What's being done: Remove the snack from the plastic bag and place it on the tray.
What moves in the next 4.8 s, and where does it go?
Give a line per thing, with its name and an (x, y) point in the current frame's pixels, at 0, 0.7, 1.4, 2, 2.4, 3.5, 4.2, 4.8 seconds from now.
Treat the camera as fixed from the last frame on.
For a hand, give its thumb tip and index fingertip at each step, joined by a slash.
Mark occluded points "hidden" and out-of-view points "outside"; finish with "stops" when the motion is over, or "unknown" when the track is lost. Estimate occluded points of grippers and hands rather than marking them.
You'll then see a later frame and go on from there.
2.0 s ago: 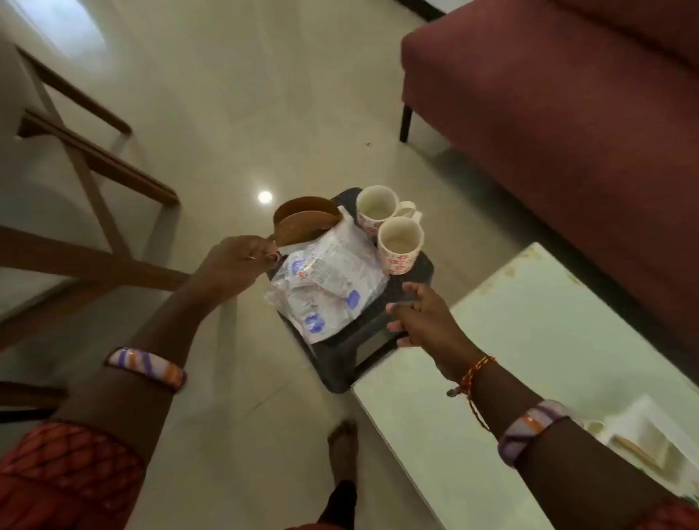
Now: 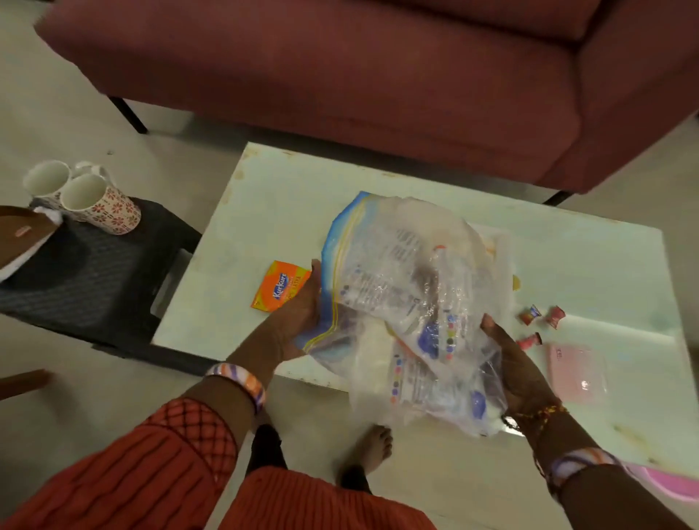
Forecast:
clear zip bag with blue seal: (410, 306) (298, 316) (210, 279) (198, 256) (233, 257) (339, 299) (357, 305) (373, 295)
orange Kurkure snack packet: (282, 287) (282, 287) (282, 287) (282, 287) (282, 287) (451, 306) (483, 312) (495, 309)
left hand: (344, 267)/(357, 298) (298, 305)/(296, 298) (149, 253)/(164, 272) (166, 221)/(165, 236) (209, 223)/(203, 242) (321, 268)/(309, 292) (356, 281)/(348, 305) (385, 284)/(374, 303)
right hand: (490, 327)/(445, 308) (391, 337)/(383, 337) (254, 274)/(247, 259) (258, 246)/(258, 263) (300, 301)/(307, 312) (473, 311)/(464, 309) (470, 322)/(468, 312) (496, 323)/(542, 325)

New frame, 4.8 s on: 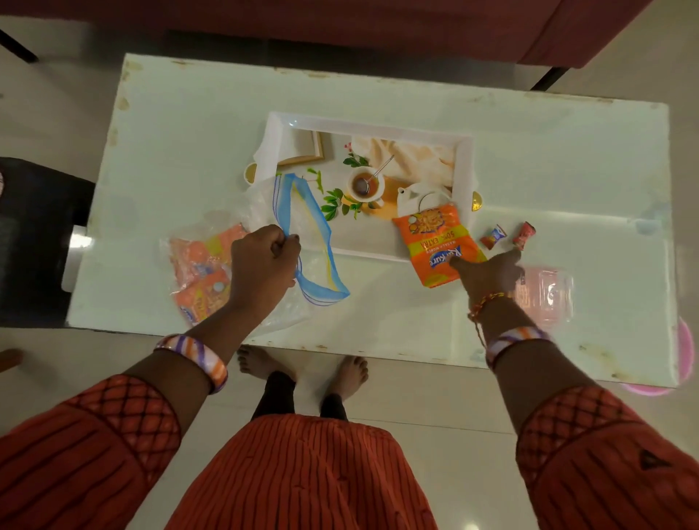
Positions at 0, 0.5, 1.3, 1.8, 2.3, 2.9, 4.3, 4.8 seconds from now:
clear zip bag with blue seal: (278, 249) (281, 251) (243, 259) (190, 287) (179, 285) (212, 202) (362, 202) (335, 212)
orange Kurkure snack packet: (437, 245) (439, 237) (442, 224) stops
orange Kurkure snack packet: hidden hidden hidden (237, 266) (213, 262) (406, 188) (455, 170) (455, 170)
left hand: (292, 234)/(282, 259) (297, 239)/(291, 261) (247, 246)/(242, 271) (148, 264)/(152, 292) (136, 242)/(139, 273) (131, 181)/(129, 220) (326, 178)/(325, 198) (338, 204)/(307, 179)

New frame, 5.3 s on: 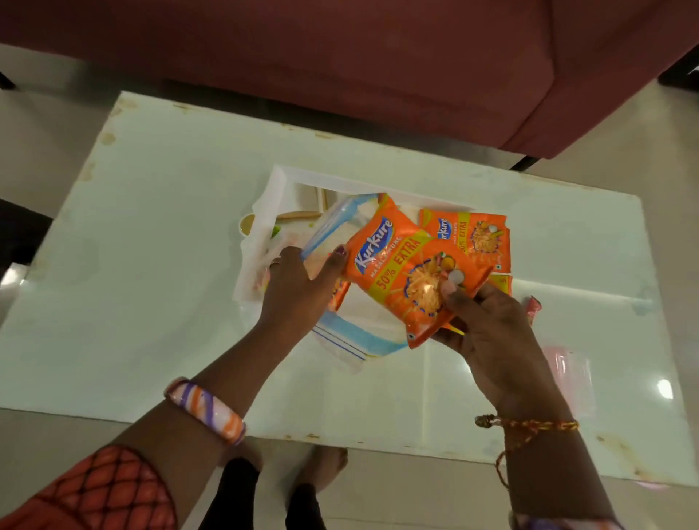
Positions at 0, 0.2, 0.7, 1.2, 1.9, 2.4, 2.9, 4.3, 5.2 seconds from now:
clear zip bag with blue seal: (339, 284) (341, 286) (352, 290) (346, 252) (325, 248) (301, 240) (313, 243) (336, 277) (346, 286)
orange Kurkure snack packet: (410, 269) (422, 288) (472, 310) (416, 309) (412, 304) (384, 330) (388, 335) (408, 311) (408, 311)
orange Kurkure snack packet: (333, 286) (336, 286) (333, 286) (318, 263) (302, 260) (294, 259) (299, 264) (311, 281) (333, 294)
left hand: (344, 244)/(313, 251) (357, 254)/(311, 255) (308, 296)/(309, 279) (274, 239)/(275, 218) (245, 234)/(252, 204) (214, 233)/(224, 204) (226, 233)/(235, 210) (260, 255)/(273, 230) (317, 251)/(307, 244)
right hand: (436, 283)/(424, 268) (463, 310)/(443, 286) (507, 348)/(472, 316) (416, 335)/(421, 315) (431, 315)/(423, 296) (400, 277)/(414, 248) (357, 356)/(375, 309) (432, 260)/(410, 244) (320, 292)/(334, 293)

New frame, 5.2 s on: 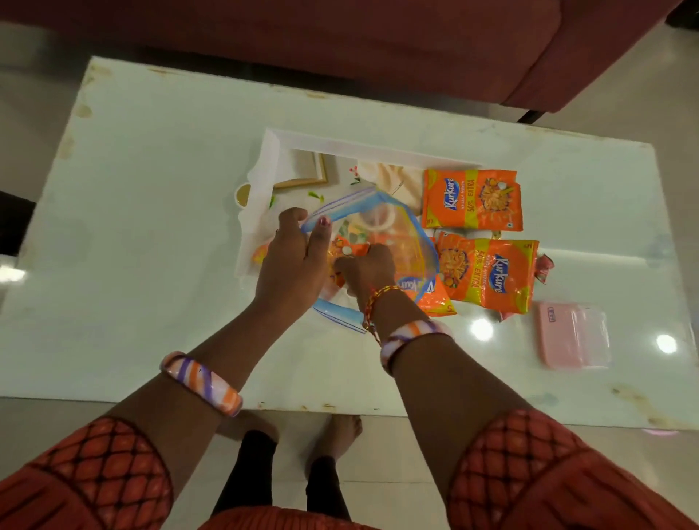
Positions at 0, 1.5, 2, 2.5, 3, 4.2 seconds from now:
clear zip bag with blue seal: (355, 251) (355, 323) (341, 319) (349, 280) (342, 283) (340, 285)
orange Kurkure snack packet: (341, 262) (387, 282) (375, 271) (423, 171) (398, 179) (399, 161)
left hand: (322, 214)/(310, 210) (379, 255)/(378, 260) (369, 250)/(371, 245) (339, 269)/(329, 237) (326, 270)/(322, 242) (321, 266)/(318, 239)
right hand: (328, 261)/(341, 262) (411, 308)/(416, 287) (375, 290)/(406, 236) (411, 188)/(439, 153) (394, 198)/(410, 158) (419, 199)/(406, 150)

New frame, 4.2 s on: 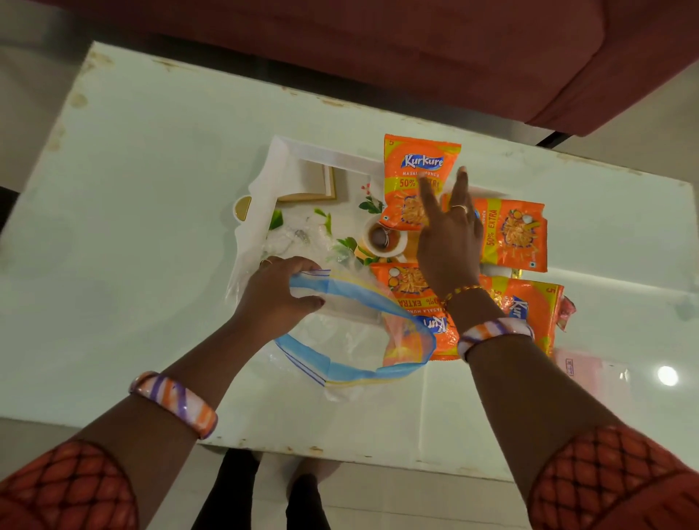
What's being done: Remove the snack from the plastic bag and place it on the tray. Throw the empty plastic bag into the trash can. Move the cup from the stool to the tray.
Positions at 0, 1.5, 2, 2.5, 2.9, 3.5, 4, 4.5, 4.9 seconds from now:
clear zip bag with blue seal: (341, 317) (611, 442) outside outside outside outside outside hidden hidden
left hand: (321, 295)/(321, 264) outside unknown
right hand: (436, 230)/(426, 174) outside outside outside outside outside outside (458, 338)/(426, 291) outside

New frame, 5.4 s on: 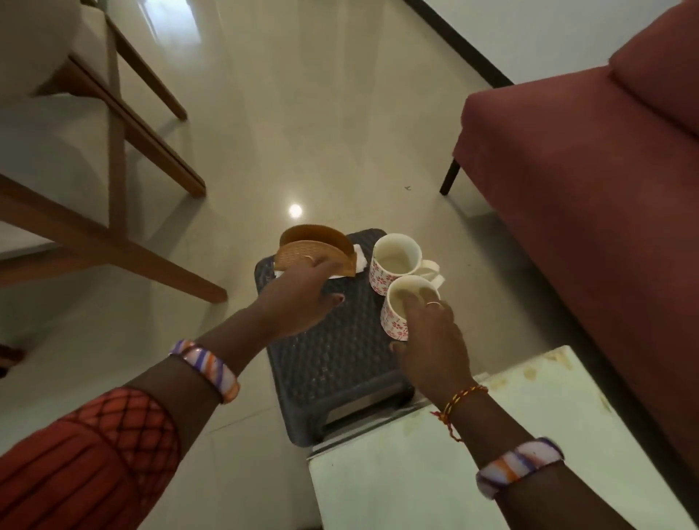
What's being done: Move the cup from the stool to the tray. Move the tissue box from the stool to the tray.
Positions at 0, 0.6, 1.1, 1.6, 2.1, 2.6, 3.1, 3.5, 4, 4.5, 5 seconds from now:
white mug with red flowers: (408, 306) (411, 314) (398, 327) (398, 328) (428, 429) outside outside outside outside outside hidden
white mug with red flowers and chipped rim: (394, 261) (382, 269) (344, 334) (341, 327) (363, 368) outside outside outside outside outside hidden
left hand: (342, 295)/(348, 260) (376, 284)/(392, 266) (372, 298)/(359, 283) (357, 347)/(342, 288) (352, 389)/(335, 337) outside outside outside outside (408, 528)/(413, 480) (310, 281)/(293, 233)
right hand: (389, 337)/(397, 289) (419, 332)/(413, 290) (393, 344)/(417, 316) (397, 358)/(407, 350) (424, 481)/(432, 477) outside outside outside outside outside (351, 343)/(347, 334)

